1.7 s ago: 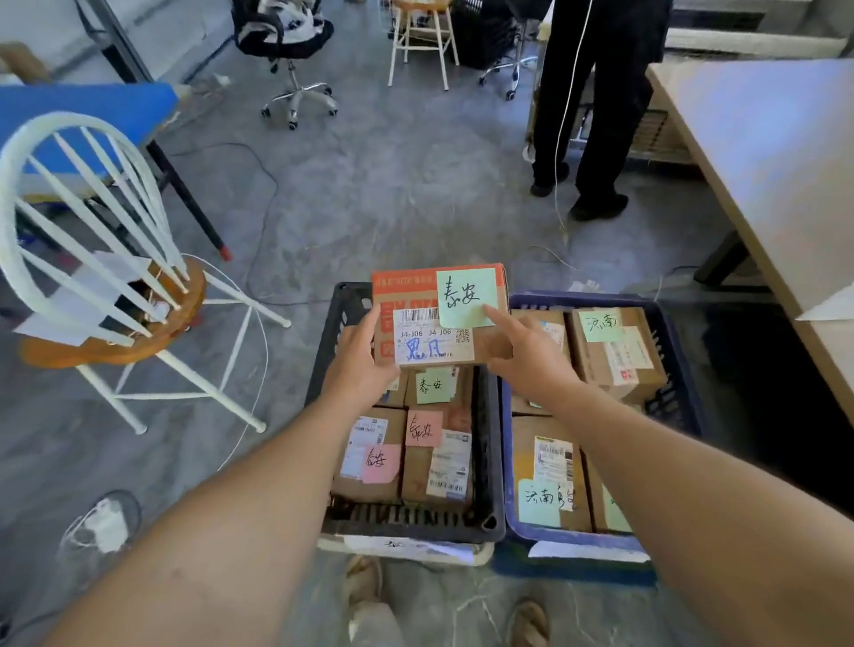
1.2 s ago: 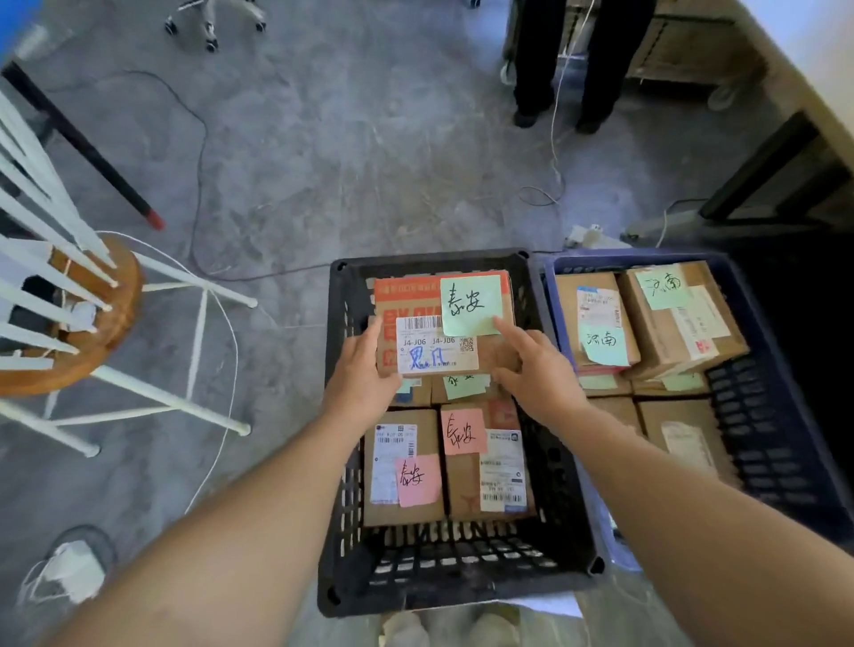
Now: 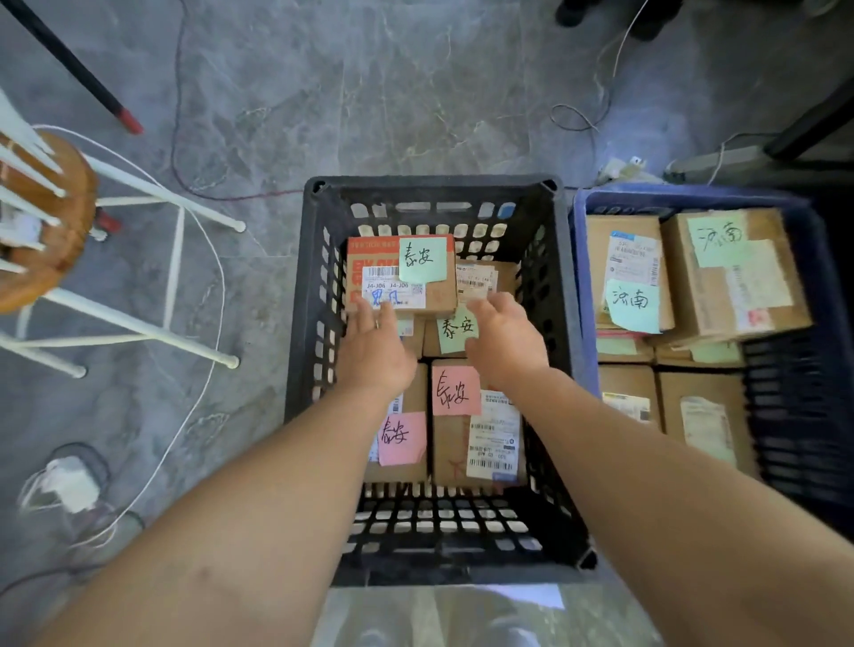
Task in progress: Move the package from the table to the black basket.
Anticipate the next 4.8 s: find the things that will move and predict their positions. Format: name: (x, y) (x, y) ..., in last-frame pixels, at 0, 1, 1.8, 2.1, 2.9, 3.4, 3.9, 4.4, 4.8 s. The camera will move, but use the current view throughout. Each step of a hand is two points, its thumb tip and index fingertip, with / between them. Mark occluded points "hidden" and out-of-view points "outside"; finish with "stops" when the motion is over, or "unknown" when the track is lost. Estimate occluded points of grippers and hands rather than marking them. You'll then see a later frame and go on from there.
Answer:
left hand: (401, 345)/(381, 293) outside unknown
right hand: (479, 333)/(474, 298) outside unknown

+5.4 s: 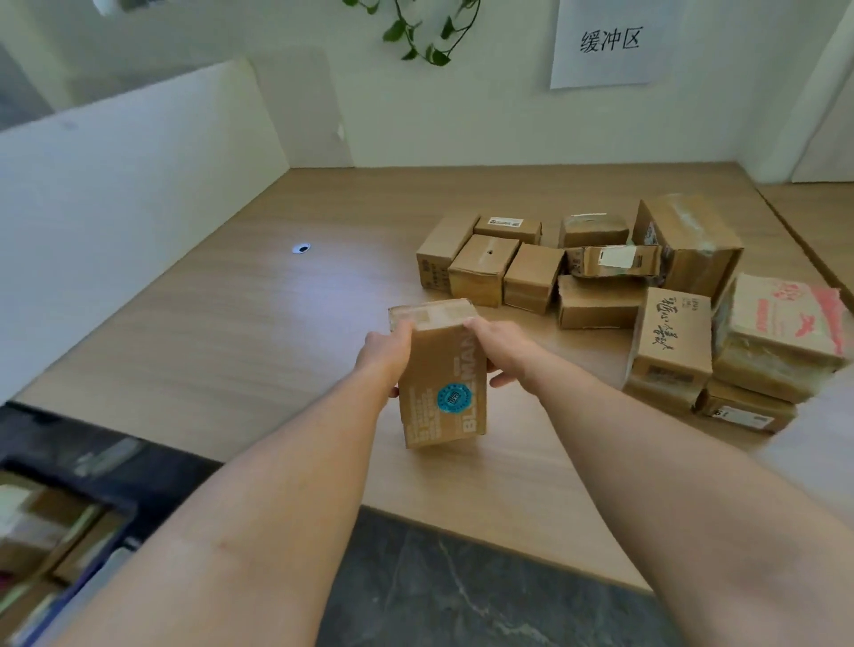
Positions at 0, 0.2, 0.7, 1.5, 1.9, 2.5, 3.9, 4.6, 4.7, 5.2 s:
cardboard box with round blue sticker: (440, 374) (396, 366) (186, 429) outside outside outside outside outside stops
left hand: (406, 321)/(395, 338) (362, 355)/(337, 331) (139, 447)/(120, 404) outside outside outside outside outside outside outside
right hand: (468, 317)/(465, 342) (424, 347)/(425, 340) (211, 438)/(210, 356) outside outside outside outside outside outside outside

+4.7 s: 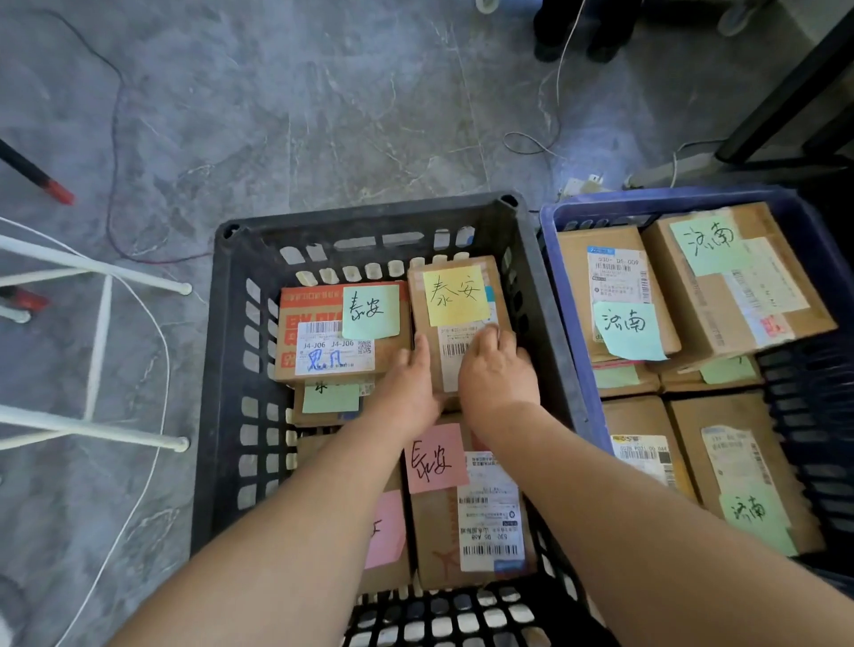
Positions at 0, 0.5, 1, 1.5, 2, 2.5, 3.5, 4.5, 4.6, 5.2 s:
left hand: (440, 393)/(417, 323) (442, 406)/(399, 318) outside unknown
right hand: (474, 374)/(484, 324) (497, 416)/(516, 324) outside unknown

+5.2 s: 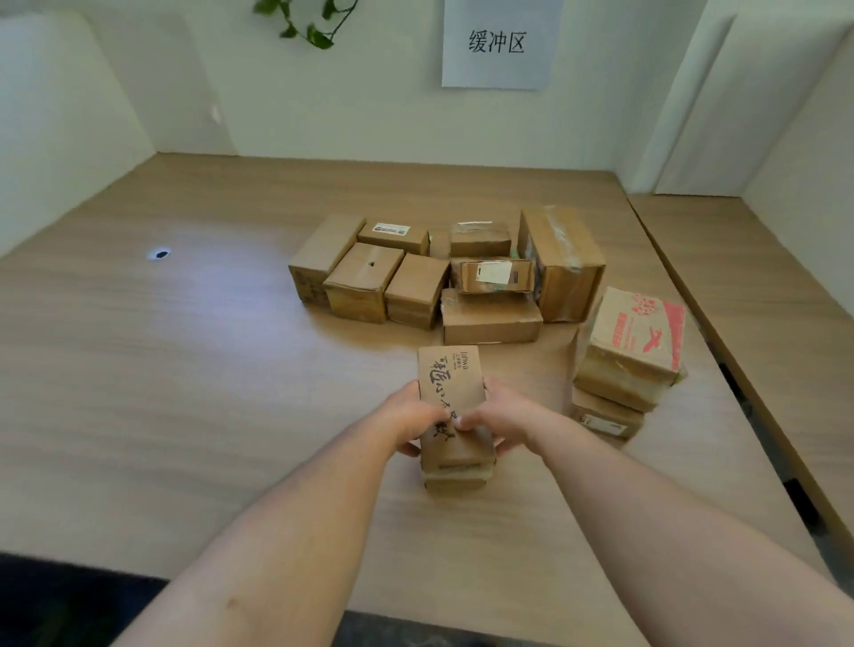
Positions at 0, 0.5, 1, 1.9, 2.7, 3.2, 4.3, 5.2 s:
narrow cardboard box with black calligraphy: (454, 411) (252, 452) outside outside hidden hidden outside hidden
left hand: (443, 414)/(436, 393) (222, 451)/(217, 413) outside unknown
right hand: (455, 424)/(467, 393) (222, 430)/(267, 389) outside outside unknown

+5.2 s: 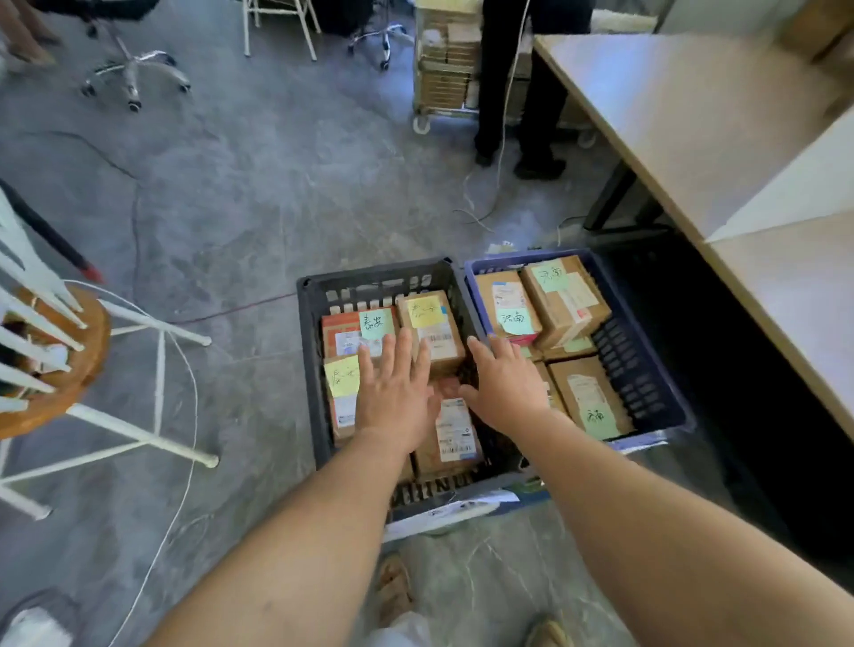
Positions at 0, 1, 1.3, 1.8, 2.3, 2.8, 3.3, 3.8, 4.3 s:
left hand: (441, 384)/(424, 328) outside outside outside outside unknown
right hand: (457, 380)/(471, 330) outside outside unknown

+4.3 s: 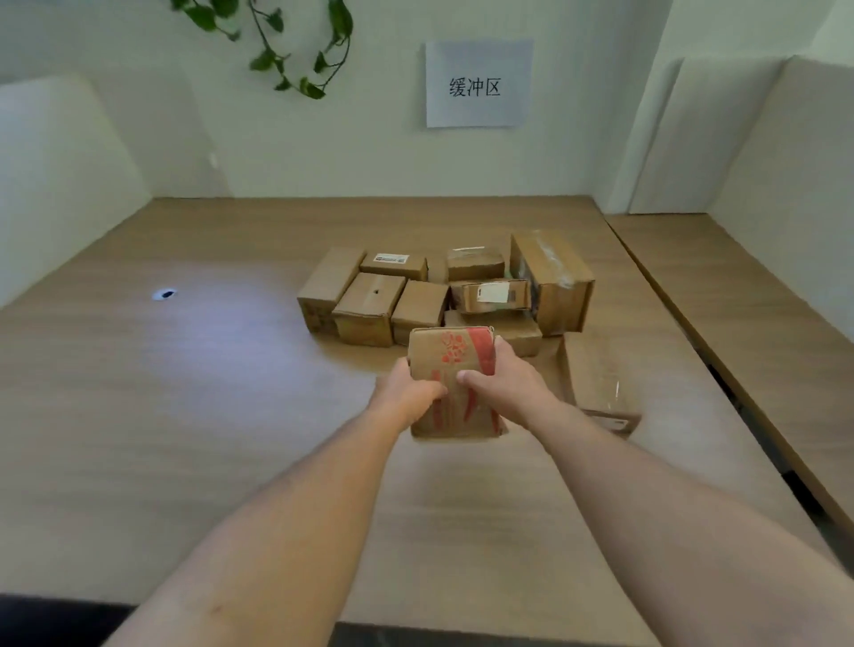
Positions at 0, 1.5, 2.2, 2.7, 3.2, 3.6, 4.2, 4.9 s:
taped cardboard box with red print: (454, 382) outside outside hidden hidden hidden outside outside
left hand: (442, 386)/(426, 366) outside outside unknown
right hand: (456, 372)/(484, 340) outside outside unknown

